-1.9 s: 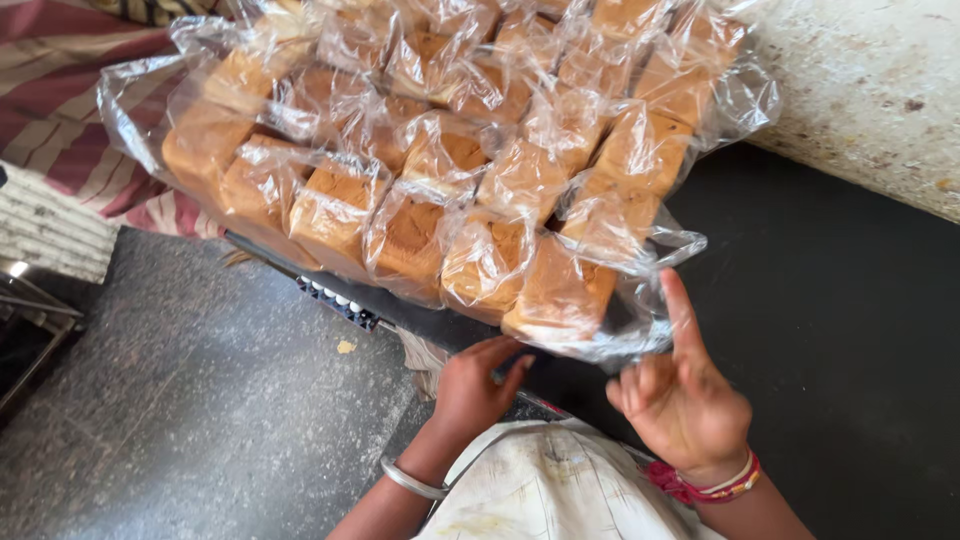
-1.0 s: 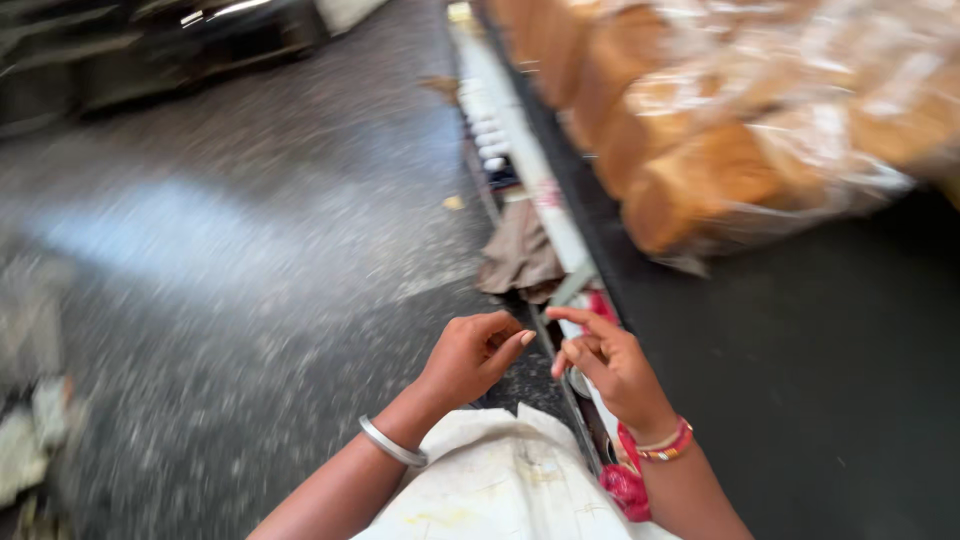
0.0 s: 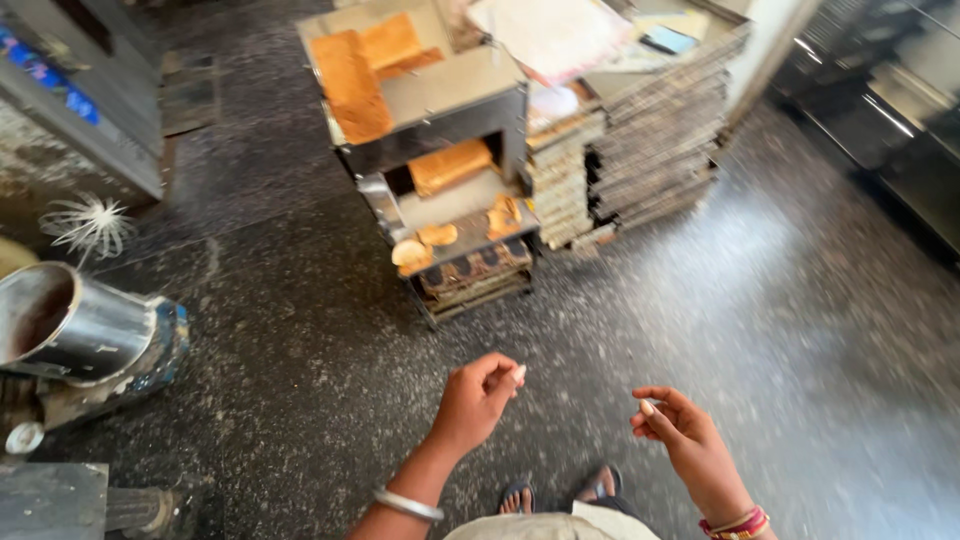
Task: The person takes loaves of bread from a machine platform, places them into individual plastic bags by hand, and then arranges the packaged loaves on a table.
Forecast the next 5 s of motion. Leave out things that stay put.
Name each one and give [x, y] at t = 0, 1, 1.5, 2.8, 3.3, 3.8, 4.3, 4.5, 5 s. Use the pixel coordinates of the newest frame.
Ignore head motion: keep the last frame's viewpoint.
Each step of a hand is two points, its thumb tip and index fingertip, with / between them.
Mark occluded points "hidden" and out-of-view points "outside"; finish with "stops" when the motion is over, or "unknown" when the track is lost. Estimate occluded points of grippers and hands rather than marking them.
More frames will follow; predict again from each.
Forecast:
clear plastic bag: hidden hidden hidden outside outside [602, 26] [476, 131] [430, 186] [439, 217]
left hand: [520, 371]/[519, 381] [499, 172]/[497, 176] [489, 68]/[488, 77] outside [581, 46]/[558, 14] [540, 87]/[539, 93] [468, 179]/[458, 188] [401, 228]/[385, 217] [425, 232]/[412, 222]
right hand: [648, 405]/[633, 396] [563, 59]/[550, 36] [560, 54]/[550, 26] [552, 41]/[562, 33] [583, 23]/[582, 21] [647, 26]/[634, 27] [497, 163]/[501, 154] [481, 173]/[465, 154] [466, 210]/[457, 188]

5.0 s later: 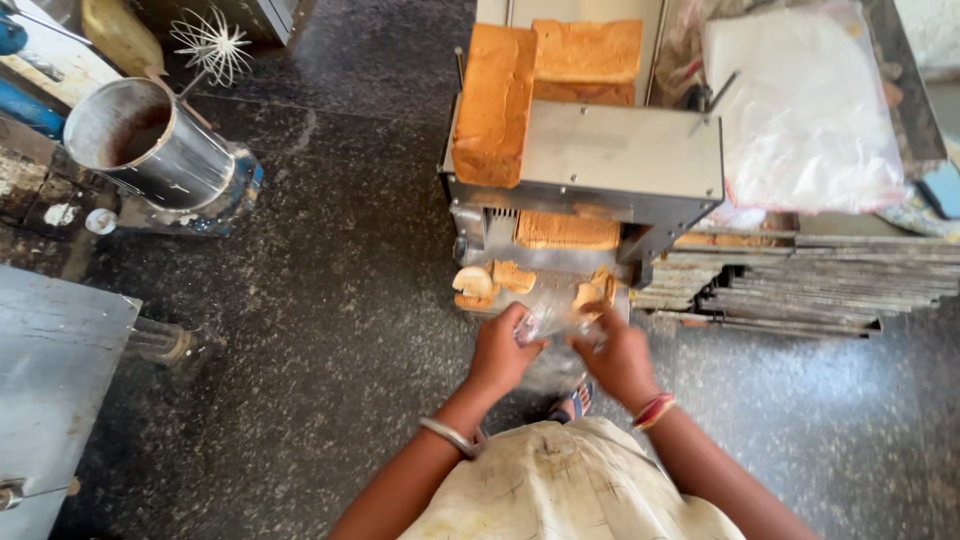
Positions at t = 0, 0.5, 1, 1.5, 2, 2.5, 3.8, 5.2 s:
sliced bread loaf: [567, 231] [567, 231] [573, 244] [573, 246] [572, 243] [571, 243] [585, 253] [748, 31]
clear plastic bag: [555, 330] [562, 262] [567, 274] [568, 275] [565, 276] [567, 279] [554, 287] [697, 121]
left hand: [530, 337]/[521, 320] [511, 253]/[509, 213] [541, 243]/[538, 229] [540, 244]/[541, 230] [536, 246]/[541, 227] [538, 247]/[535, 226] [519, 261]/[530, 235] [654, 85]/outside
right hand: [591, 338]/[596, 309] [616, 239]/[632, 219] [603, 235]/[612, 241] [599, 239]/[616, 243] [588, 238]/[612, 240] [587, 244]/[612, 240] [607, 271]/[635, 282] [764, 71]/outside

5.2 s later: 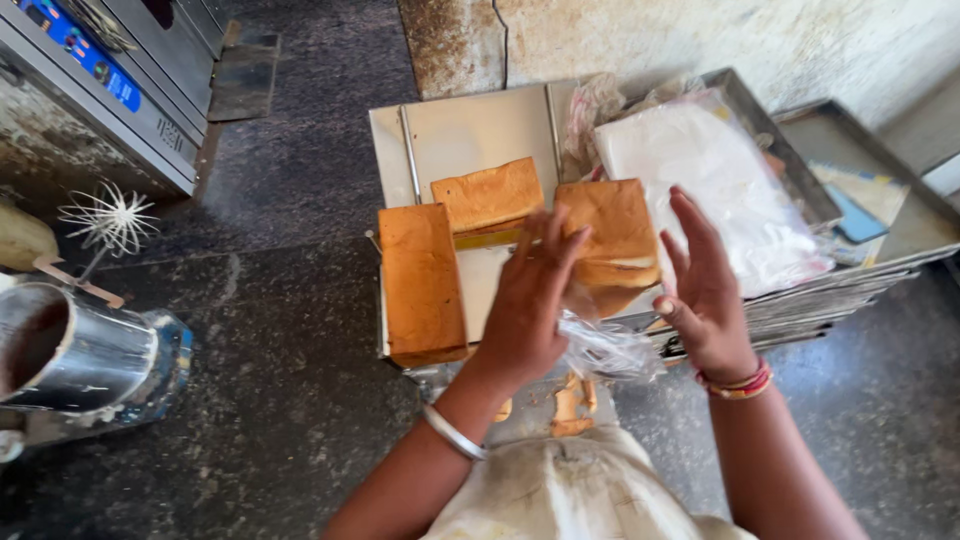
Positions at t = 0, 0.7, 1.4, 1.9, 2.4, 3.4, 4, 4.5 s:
sliced bread loaf: [607, 240] [607, 240] [607, 240] [607, 240] [607, 240] [607, 240] [606, 253] [640, 354]
clear plastic bag: [603, 345] [608, 322] [590, 89] [592, 131] [609, 160] [639, 249] [617, 252] [653, 352]
left hand: [549, 298]/[585, 221] [535, 302]/[556, 206] [544, 152]/[510, 130] [543, 186]/[534, 185] [568, 269]/[562, 255] [561, 310]/[557, 286] [606, 329]/[575, 259] [572, 376]/[572, 342]
right hand: [650, 297]/[671, 205] [696, 324]/[709, 229] [694, 112]/[718, 137] [675, 171]/[690, 163] [688, 259]/[696, 242] [673, 297]/[666, 261] [599, 340]/[595, 308] [615, 384]/[605, 356]

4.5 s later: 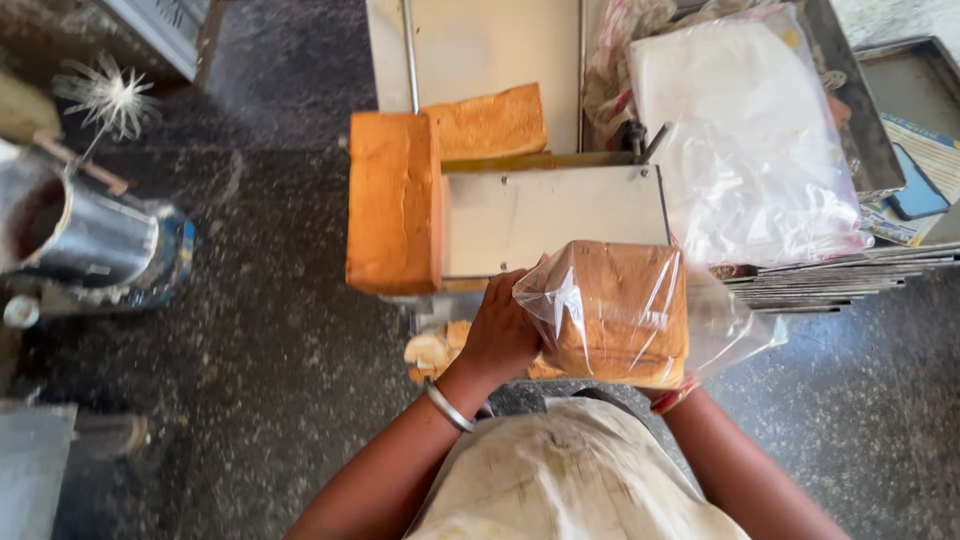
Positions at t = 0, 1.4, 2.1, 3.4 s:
sliced bread loaf: [618, 312] outside outside hidden
clear plastic bag: [633, 312] outside outside hidden
left hand: [540, 324]/[546, 289] outside unknown
right hand: [591, 338]/[587, 309] outside outside unknown

